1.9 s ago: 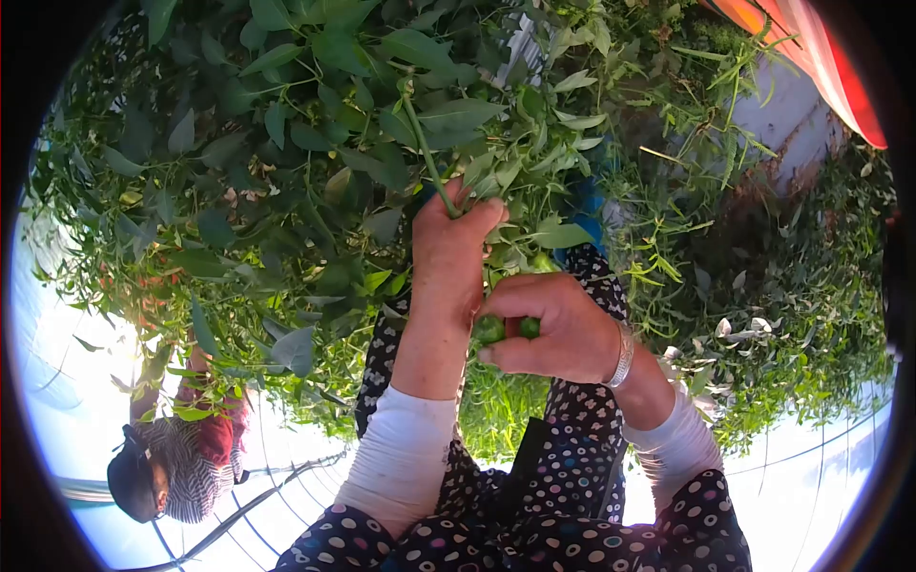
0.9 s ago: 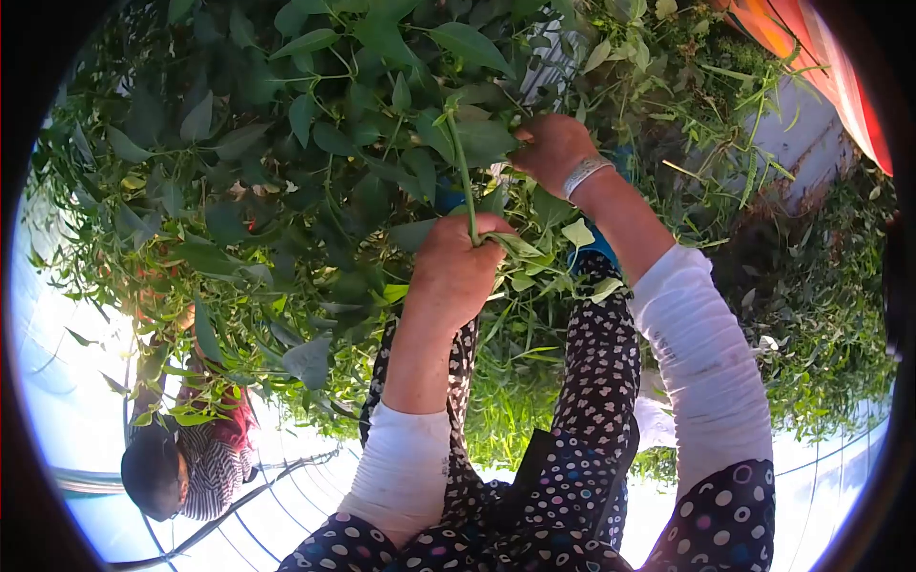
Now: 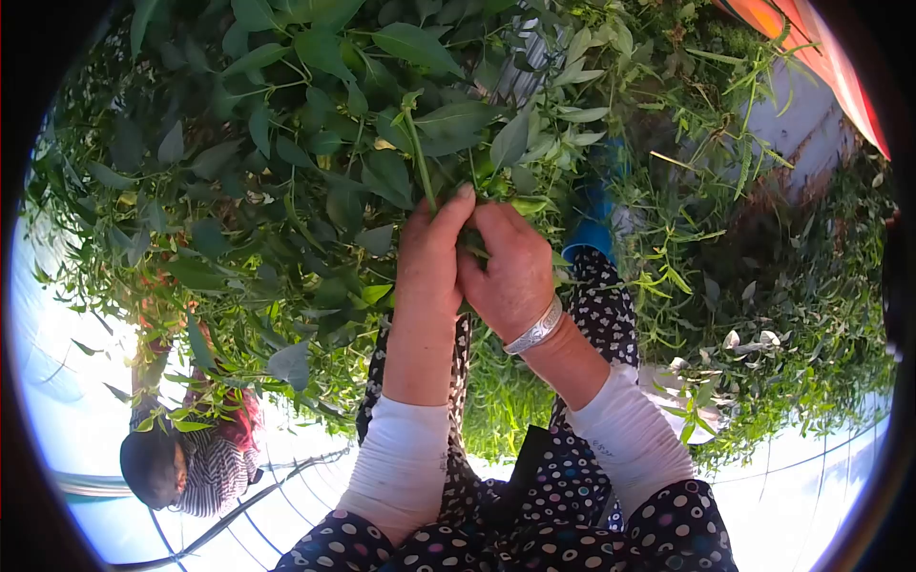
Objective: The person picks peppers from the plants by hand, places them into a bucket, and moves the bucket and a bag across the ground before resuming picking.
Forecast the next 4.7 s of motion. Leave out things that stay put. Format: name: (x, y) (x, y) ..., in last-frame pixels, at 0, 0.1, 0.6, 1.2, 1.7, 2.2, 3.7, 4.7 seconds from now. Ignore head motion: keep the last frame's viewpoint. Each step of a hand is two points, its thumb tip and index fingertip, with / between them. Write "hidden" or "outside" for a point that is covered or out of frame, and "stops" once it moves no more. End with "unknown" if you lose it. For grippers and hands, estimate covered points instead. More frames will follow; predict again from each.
handful of green peppers: hidden hidden hidden (486, 257) (571, 265) (525, 227) (515, 273) hidden
leafy pepper branch: (424, 169) (419, 172) (422, 171) (421, 165) (383, 167) (386, 173) (393, 162) (301, 208)
left hand: (464, 192)/(462, 176) (466, 195)/(467, 185) (466, 200)/(468, 192) (459, 188)/(459, 182) (418, 178)/(433, 202) (423, 179)/(435, 197) (442, 194)/(453, 196) (344, 227)/(367, 240)
right hand: (462, 248)/(476, 223) (469, 262)/(478, 236) (544, 187)/(537, 157) (482, 258)/(489, 220) (556, 285)/(548, 263) (524, 238)/(518, 220) (496, 284)/(508, 265) unknown

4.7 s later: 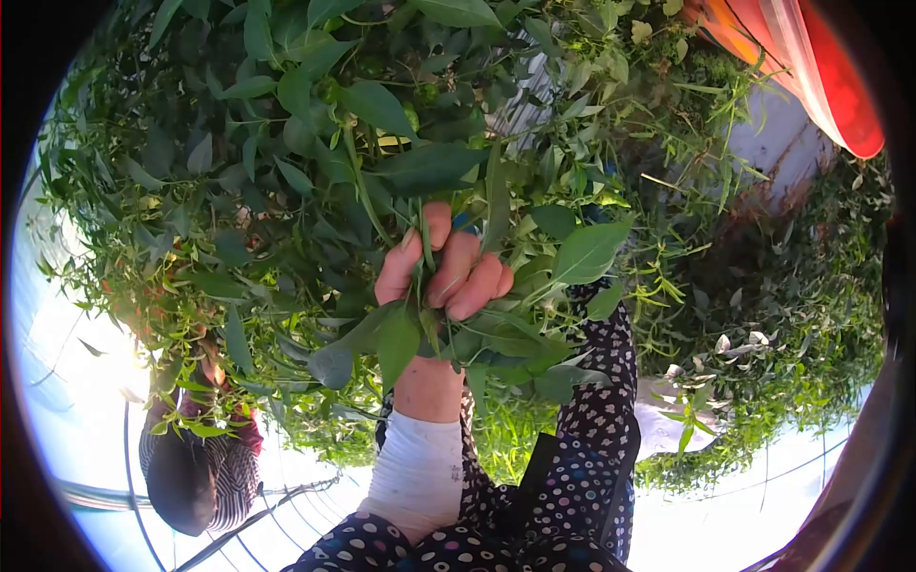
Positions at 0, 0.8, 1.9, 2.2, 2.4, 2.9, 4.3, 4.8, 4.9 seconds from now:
handful of green peppers: hidden hidden hidden (454, 167) (470, 204) hidden hidden hidden hidden
leafy pepper branch: (372, 212) (368, 213) (370, 209) (392, 214) (365, 222) (351, 220) hidden hidden hidden
left hand: (411, 231)/(433, 243) (397, 249)/(422, 265) (396, 251)/(425, 266) (408, 254)/(437, 273) (369, 264)/(407, 285) (362, 267)/(398, 279) (555, 240)/(501, 181) (349, 226)/(302, 228) (336, 229)/(294, 231)

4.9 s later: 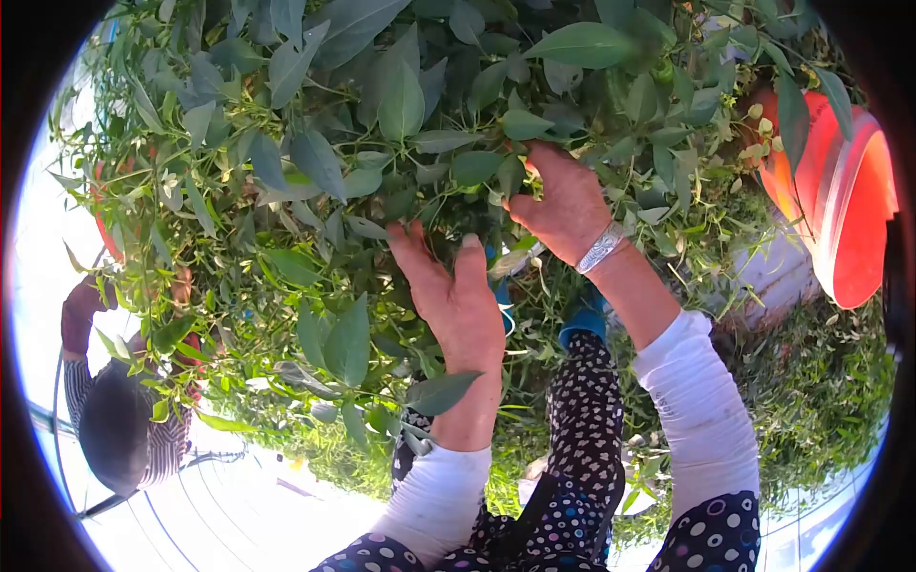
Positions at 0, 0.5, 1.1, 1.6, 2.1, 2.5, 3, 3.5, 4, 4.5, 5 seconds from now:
bunch of long green peppers: hidden hidden hidden hidden hidden hidden (596, 20) (697, 108) (720, 132) (828, 150) (805, 129)
left hand: (470, 243)/(398, 220) (436, 221)/(372, 203) (445, 213)/(385, 198) (451, 215)/(397, 201) (490, 217)/(436, 191) (522, 219)/(476, 186) (605, 250)/(523, 123) (683, 358)/(694, 290) (714, 395)/(748, 362) (680, 264)/(672, 214) (662, 250)/(659, 219)
right hand: (519, 194)/(513, 158) (659, 45)/(648, 28) (524, 63)/(538, 70) (553, 212)/(529, 176) (766, 112)/(758, 90) (707, 94)/(698, 76) (731, 2)/outside (707, 65)/(647, 16) (663, 162)/(686, 77) unknown

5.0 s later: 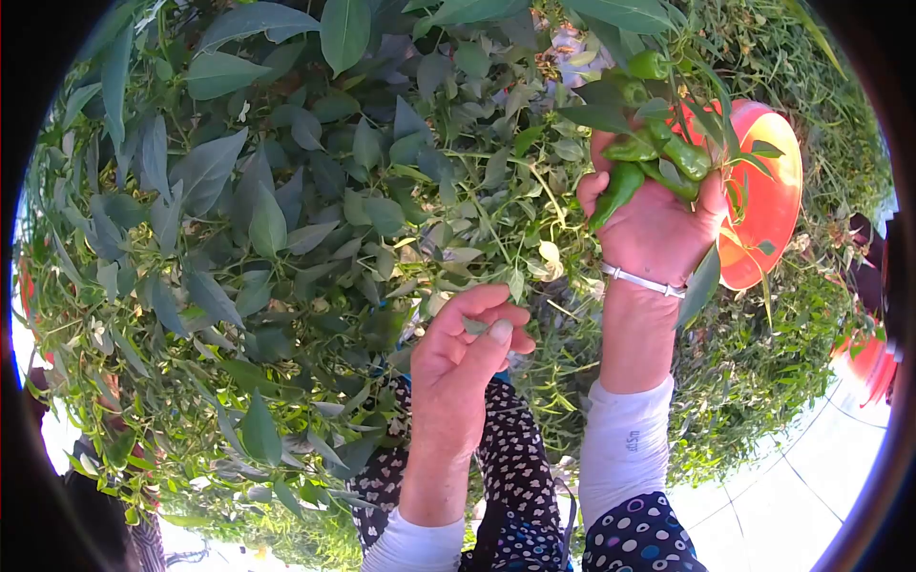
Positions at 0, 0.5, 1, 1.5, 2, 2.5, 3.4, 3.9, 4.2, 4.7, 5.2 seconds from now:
bunch of long green peppers: (647, 167) (589, 242) (514, 378) (794, 268) hidden hidden hidden hidden hidden hidden hidden
handful of green peppers: hidden hidden hidden hidden hidden hidden hidden (631, 223) (628, 346) (484, 50) (532, 62)
left hand: (500, 325)/(499, 293) (491, 318)/(490, 295) (504, 315)/(507, 290) (514, 325)/(509, 286) (483, 349)/(487, 302) (459, 354)/(470, 305) (463, 350)/(479, 304) (461, 349)/(474, 305) (457, 343)/(468, 301) (436, 322)/(448, 294) (442, 325)/(450, 295)
right hand: (734, 186)/(674, 114) (663, 211)/(608, 186) (523, 354)/(496, 349) (819, 280)/(801, 254) (521, 133)/(476, 108) (630, 84)/(560, 64) (603, 129)/(596, 118) (626, 229)/(628, 207) (585, 355)/(616, 317) outside outside

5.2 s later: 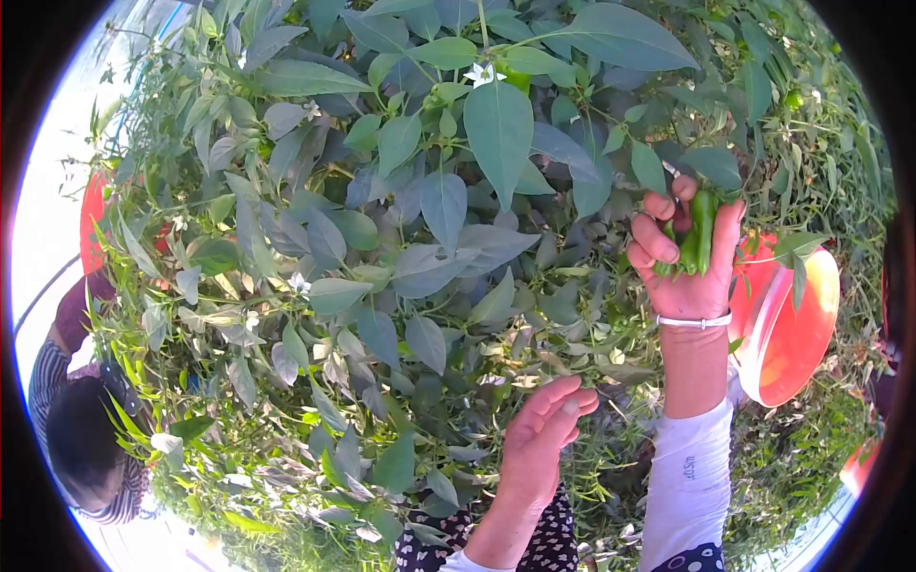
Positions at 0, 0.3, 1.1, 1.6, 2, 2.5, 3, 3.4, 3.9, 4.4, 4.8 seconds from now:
handful of green peppers: (691, 240) (687, 351) (680, 456) (673, 491) hidden hidden hidden hidden hidden hidden hidden
leafy pepper branch: hidden hidden (494, 372) (437, 352) (444, 374) (394, 390) (305, 396) (298, 410) (310, 426) (328, 442) (323, 439)
left hand: (571, 403)/(574, 382) (569, 406)/(573, 382) (479, 401)/(506, 377) (455, 415)/(473, 404) (465, 426)/(479, 418) (450, 435)/(458, 418) (299, 409)/(321, 377) (312, 417)/(326, 401) (329, 436)/(344, 420) (345, 448)/(366, 392) (337, 438)/(370, 427)
right hand: (742, 202)/(683, 185) (745, 312)/(696, 313) (543, 454)/(532, 418) (665, 518)/(656, 499) (870, 346)/(876, 327) (398, 397)/(367, 376) (369, 371)/(338, 331) (381, 393)/(353, 368) (283, 239)/(297, 202) (351, 334)/(334, 329) (353, 316)/(322, 308)

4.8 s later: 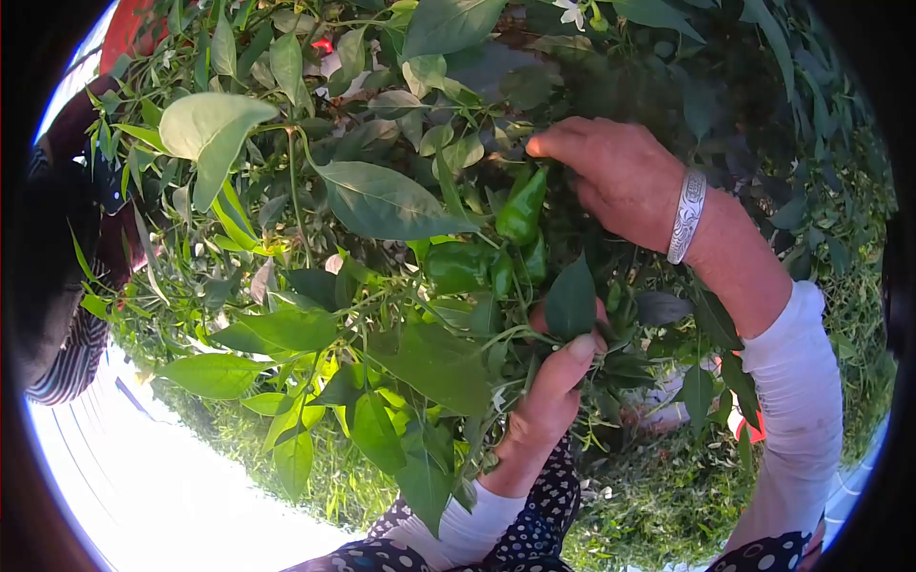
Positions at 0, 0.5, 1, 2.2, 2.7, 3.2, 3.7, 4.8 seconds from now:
bunch of green peppers: hidden hidden (653, 137) (577, 174) (623, 163) (661, 154) hidden (693, 345)
leafy pepper branch: (515, 333) (527, 322) (548, 319) (572, 309) (564, 317) (589, 362) (587, 387) (602, 423)
left hand: (583, 344)/(589, 333) (593, 329)/(607, 325) (615, 327)/(628, 314) (635, 326)/(634, 318) (617, 304)/(627, 291) (666, 346)/(660, 351) (641, 334)/(644, 338) (668, 362)/(661, 355)
right hand: (580, 190)/(541, 160) (587, 227)/(569, 199) (654, 111)/(637, 100) (557, 231)/(562, 186) (577, 187)/(564, 139) (632, 113)/(617, 133) (660, 350)/(643, 331) (695, 370)/(662, 310)

